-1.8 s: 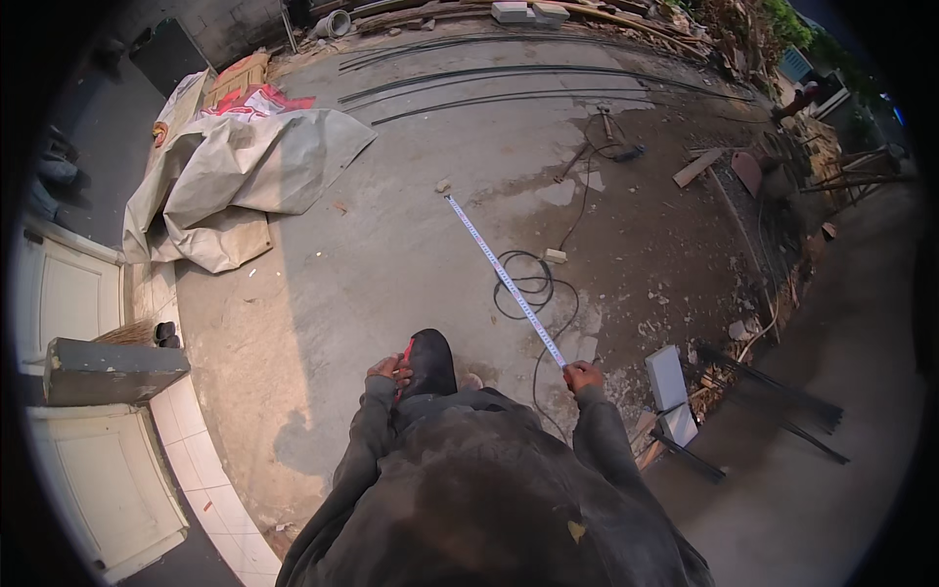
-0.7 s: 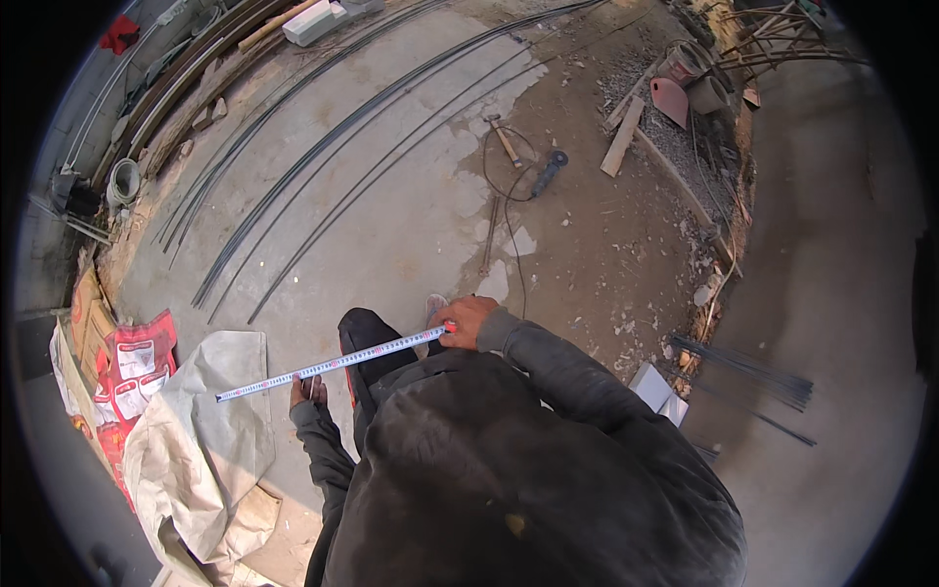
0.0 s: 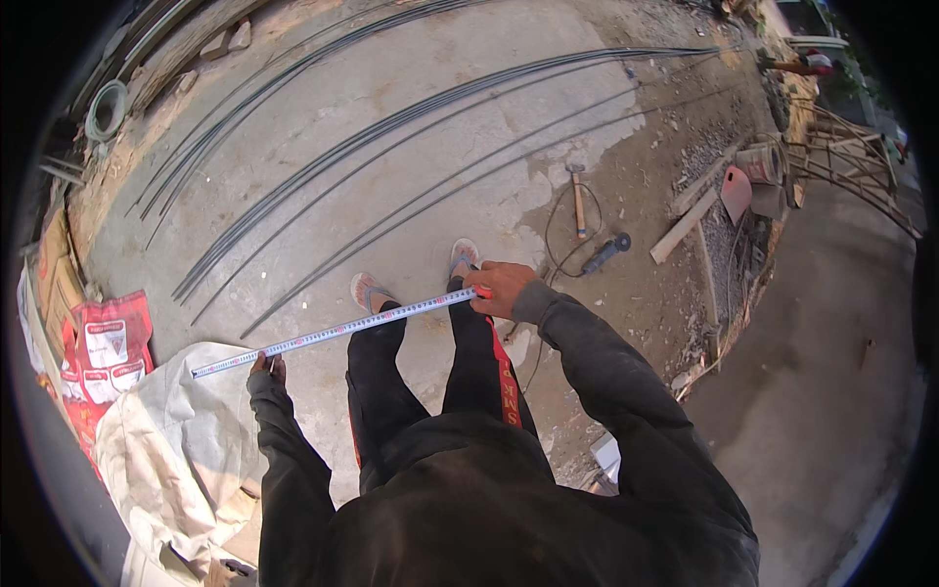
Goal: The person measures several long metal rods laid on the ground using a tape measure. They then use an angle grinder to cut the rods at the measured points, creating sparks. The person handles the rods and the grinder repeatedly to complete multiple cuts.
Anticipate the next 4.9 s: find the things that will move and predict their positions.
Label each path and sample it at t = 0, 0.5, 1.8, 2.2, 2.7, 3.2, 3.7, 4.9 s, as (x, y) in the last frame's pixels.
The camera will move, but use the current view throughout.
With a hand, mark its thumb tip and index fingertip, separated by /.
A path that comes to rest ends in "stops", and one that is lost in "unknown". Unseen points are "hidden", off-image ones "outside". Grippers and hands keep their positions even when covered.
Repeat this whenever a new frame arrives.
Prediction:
red tape measure: (481, 292) (425, 215) (384, 215) (392, 206) (425, 205) (432, 204) (443, 200) (437, 194)
left hand: (257, 349)/(264, 350) (291, 284)/(295, 284) (277, 292)/(280, 291) (275, 292)/(281, 293) (355, 241)/(352, 236) (355, 242)/(354, 240) (355, 243)/(352, 239) (426, 202)/(424, 196)
right hand: (476, 305)/(472, 291) (426, 218)/(426, 215) (381, 218)/(381, 214) (389, 213)/(387, 209) (426, 208)/(420, 200) (433, 209)/(425, 200) (445, 203)/(437, 193) (437, 205)/(435, 191)

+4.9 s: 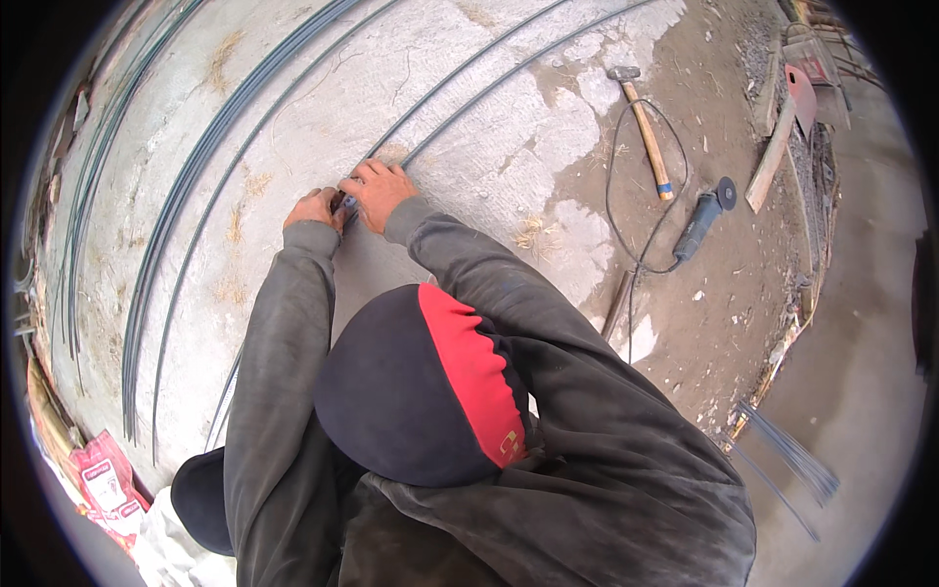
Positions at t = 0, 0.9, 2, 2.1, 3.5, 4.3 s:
red tape measure: (357, 186) (368, 186) (368, 186) (368, 186) (364, 190) (399, 285)
left hand: (341, 211)/(335, 202) (343, 202)/(344, 195) (344, 202)/(342, 193) (346, 202)/(343, 196) (345, 200)/(345, 193) (302, 429)/(300, 421)
right hand: (362, 209)/(347, 185) (524, 204)/(526, 198) (331, 248)/(330, 242) (331, 248)/(330, 243) (374, 201)/(357, 172) (416, 306)/(388, 281)

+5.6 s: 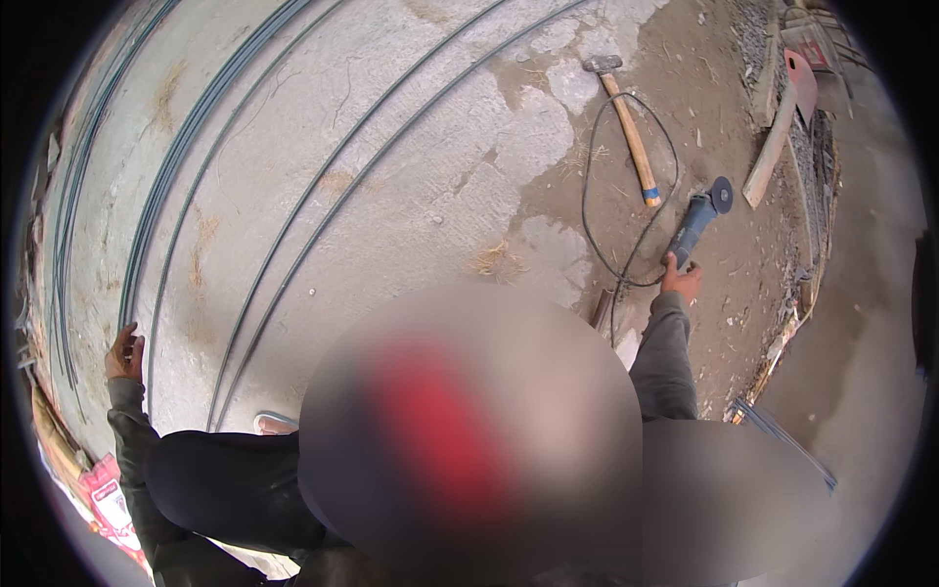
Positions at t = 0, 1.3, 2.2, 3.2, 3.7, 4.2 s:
blue angle grinder: (695, 223) (352, 261) (336, 274) (320, 271) (351, 239) (322, 264)
long steel rod: (330, 164) (330, 164) (330, 164) (391, 176) (412, 157) (402, 186)
long steel rod: (352, 186) (352, 186) (352, 186) (406, 177) (428, 157) (415, 187)
left hand: (137, 337)/(131, 321) (390, 373)/(379, 299) (378, 367)/(366, 303) (281, 293)/(275, 279) (294, 285)/(287, 273) (285, 294)/(277, 284)
right hand: (665, 257)/(689, 269) (340, 334)/(350, 287) (320, 274)/(329, 280) (347, 278)/(359, 259) (368, 255)/(379, 241) (348, 275)/(362, 256)

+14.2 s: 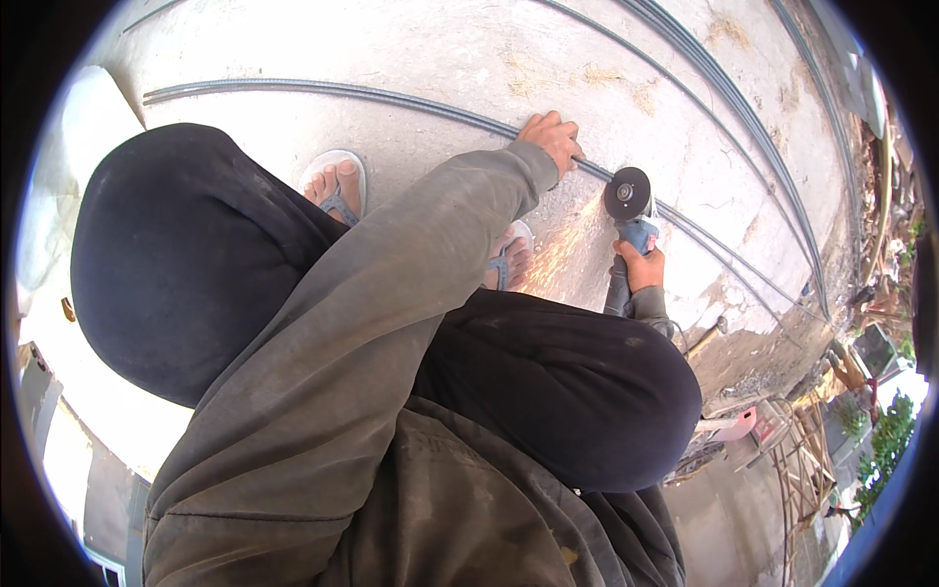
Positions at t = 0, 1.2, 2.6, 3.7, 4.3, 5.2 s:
blue angle grinder: (635, 233) (643, 221) (637, 234) (689, 466) (720, 392) hidden
long steel rod: (597, 167) (598, 166) (694, 229) stops
long steel rod: (594, 175) (595, 173) (690, 246) stops
short steel rod: hidden hidden (387, 94) (485, 32) (707, 204) (697, 234)
left hand: (573, 168)/(580, 158) (573, 167)/(580, 157) (571, 171)/(576, 152) (398, 26)/(403, 16) (706, 207)/(713, 206) (713, 249)/(710, 246)
right hand: (619, 243)/(622, 244) (626, 232)/(628, 234) (627, 242)/(630, 246) (686, 461)/(675, 458) (720, 388)/(714, 388) (774, 482)/(771, 485)

